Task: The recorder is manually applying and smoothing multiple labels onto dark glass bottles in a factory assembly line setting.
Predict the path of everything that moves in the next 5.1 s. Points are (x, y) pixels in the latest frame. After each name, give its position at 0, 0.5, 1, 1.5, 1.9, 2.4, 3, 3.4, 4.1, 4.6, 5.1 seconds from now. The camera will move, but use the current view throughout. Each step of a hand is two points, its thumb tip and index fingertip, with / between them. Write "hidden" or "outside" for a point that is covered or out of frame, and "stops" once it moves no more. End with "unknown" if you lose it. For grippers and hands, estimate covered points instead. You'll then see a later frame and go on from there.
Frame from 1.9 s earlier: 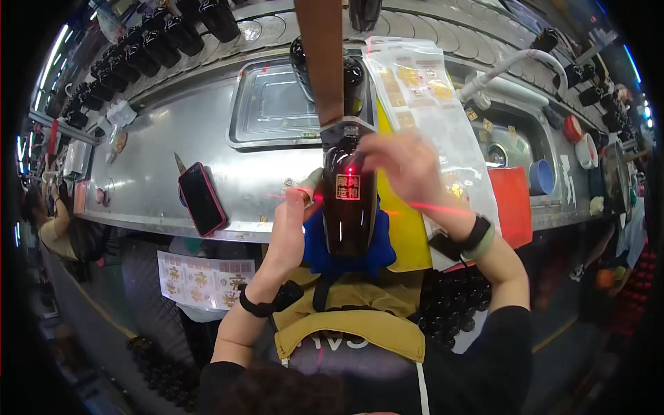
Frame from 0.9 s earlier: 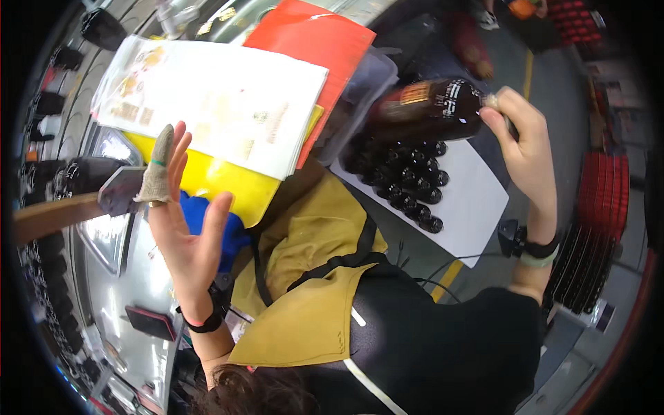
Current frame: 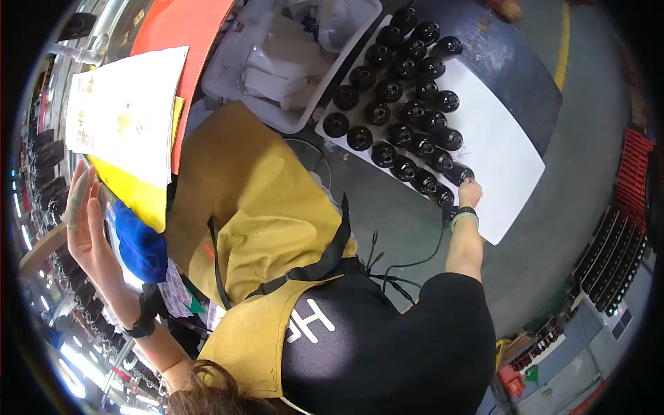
dark glass bottle: (69, 199) (69, 199) (69, 199) (70, 196) (55, 197) (107, 251) (121, 229) stops
gold character decal label: hidden hidden hidden hidden hidden hidden hidden hidden (153, 39) (171, 10) (63, 162)
dark green scraper card: hidden hidden hidden hidden hidden (68, 221) hidden hidden hidden hidden (47, 138)
left hand: (88, 199)/(83, 173) (105, 232)/(95, 213) (87, 268)/(80, 260) (81, 248)/(73, 246) (95, 262)/(84, 259) (100, 270)/(87, 241) (101, 239)/(97, 234) (115, 237)/(103, 236) (124, 238)/(101, 241) (116, 240)/(100, 236) (134, 254)/(111, 239)
right hand: (466, 179)/(468, 182) (484, 153)/(484, 150) (107, 55)/(96, 60) (59, 202)/(56, 196) (44, 195)/(39, 189) (70, 233)/(70, 220) (98, 217)/(96, 197) (118, 79)/(109, 80) (157, 35)/(172, 22) (165, 0)/outside (48, 144)/(48, 146)

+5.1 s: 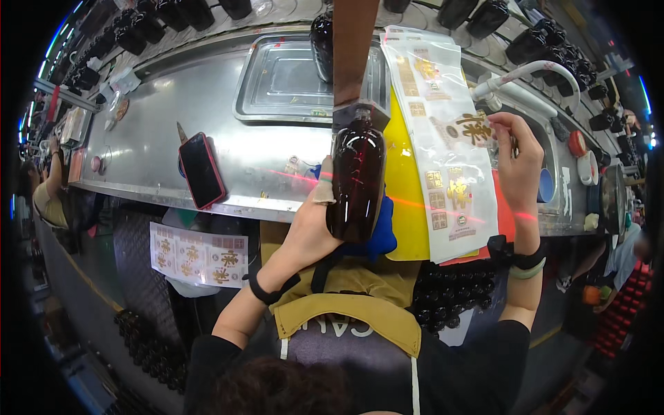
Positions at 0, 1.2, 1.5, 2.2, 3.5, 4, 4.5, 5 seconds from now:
dark glass bottle: (357, 178) (358, 178) (368, 159) (368, 119) (374, 153) (367, 173) (363, 179) (357, 178)
gold character decal label: (466, 130) (362, 170) (374, 168) hidden (381, 148) (375, 170) (372, 178) (361, 178)
dark green scraper card: (515, 148) (413, 135) hidden hidden hidden hidden hidden (405, 149)
left hand: (370, 234)/(360, 182) (363, 208)/(339, 163) (377, 210)/(353, 180) (381, 163)/(369, 144) (367, 176)/(361, 151) (368, 201)/(347, 165) (368, 209)/(341, 163) (360, 209)/(336, 162)
right hand: (499, 126)/(494, 118) (384, 127)/(384, 116) (393, 138)/(388, 125) (378, 95)/(365, 93) (414, 115)/(400, 113) (399, 140)/(391, 131) (397, 150)/(393, 137) (377, 139)/(378, 130)

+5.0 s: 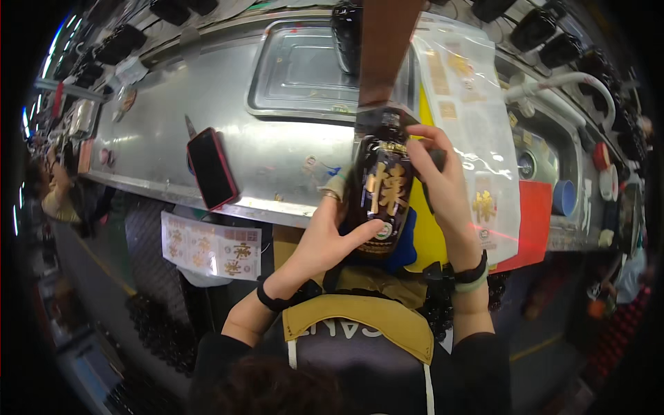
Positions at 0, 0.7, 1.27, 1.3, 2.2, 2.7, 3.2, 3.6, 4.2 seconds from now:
dark green scraper card: (436, 160) (429, 152) (429, 151) (429, 150) (433, 169) (432, 194) (433, 197) (432, 201) (445, 168)
left hand: (382, 225)/(358, 167) (391, 228)/(362, 165) (388, 226)/(364, 164) (388, 226)/(365, 164) (378, 198)/(362, 153) unknown
right hand: (406, 147)/(407, 135) (389, 142)/(400, 133) (389, 140)/(400, 132) (390, 140)/(399, 133) (397, 157)/(403, 134) (394, 192)/(410, 145) (400, 202)/(413, 147) (407, 191)/(409, 155) (446, 159)/(457, 131)

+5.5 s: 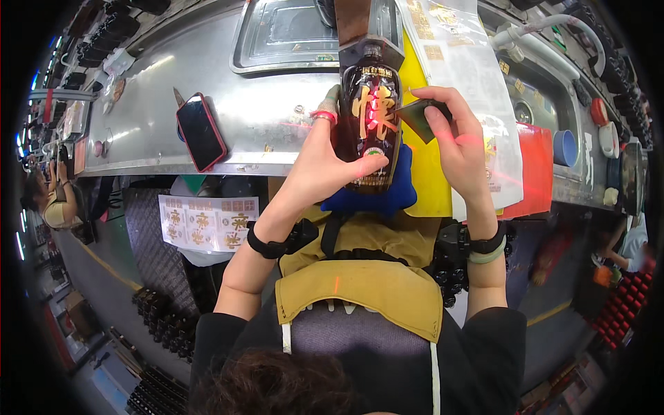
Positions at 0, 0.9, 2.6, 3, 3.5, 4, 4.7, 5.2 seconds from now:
dark green scraper card: (421, 118) (386, 157) (426, 136) (422, 122) (422, 118) (417, 97) stops
left hand: (386, 159)/(360, 100) (326, 128)/(321, 99) (363, 175)/(330, 105) (337, 104)/(336, 80) (352, 95)/(351, 77) (361, 76)/(357, 69) (365, 78)/(361, 71) (367, 79)/(361, 71)
right hand: (428, 112)/(418, 95) (388, 192)/(373, 181) (431, 125)/(435, 112) (426, 107)/(421, 91) (398, 105)/(395, 91) (389, 85)/(388, 76) (380, 82)/(386, 75) (380, 81)/(387, 72)

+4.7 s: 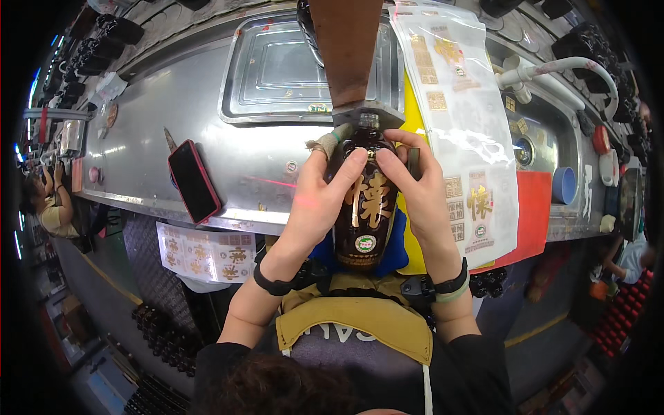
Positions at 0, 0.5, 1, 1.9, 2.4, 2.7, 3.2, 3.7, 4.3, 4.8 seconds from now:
dark green scraper card: (413, 164) (413, 163) (417, 163) (415, 150) (412, 144) (412, 144) (415, 145) (415, 160) (419, 165) (419, 168)
left hand: (360, 150)/(356, 132) (362, 152)/(356, 132) (357, 152)/(352, 129) (380, 170)/(354, 127) (382, 171)/(363, 128) (381, 170)/(363, 127) (381, 171)/(362, 127) (361, 149)/(358, 124) (351, 151)/(352, 126) (356, 160)/(349, 125)
right hand: (376, 153)/(384, 138) (377, 153)/(384, 134) (385, 153)/(387, 137) (379, 142)/(382, 127) (368, 146)/(380, 126) (366, 147)/(380, 125) (377, 143)/(384, 124) (379, 155)/(386, 136) (385, 159)/(390, 139) (385, 162)/(390, 141)

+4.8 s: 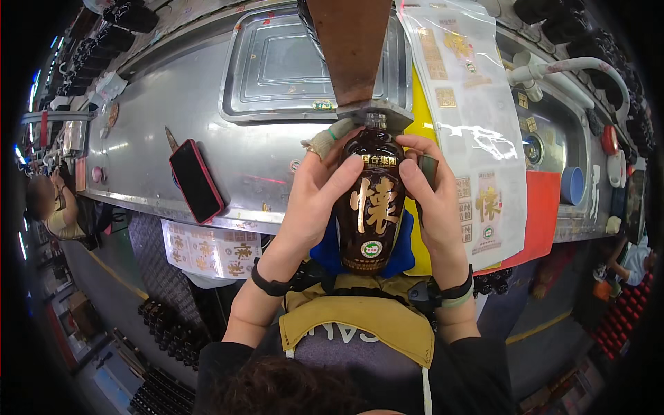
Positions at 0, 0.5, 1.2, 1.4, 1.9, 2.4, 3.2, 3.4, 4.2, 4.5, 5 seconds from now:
dark green scraper card: (427, 170) (425, 166) (402, 210) (403, 209) (415, 197) (424, 166) (423, 165) (422, 164) (423, 164) (423, 164) hidden
right hand: (392, 164)/(398, 141) (399, 156)/(399, 141) (403, 192)/(405, 176) (402, 191)/(405, 176) (428, 179)/(424, 160) (385, 158)/(399, 149) unknown

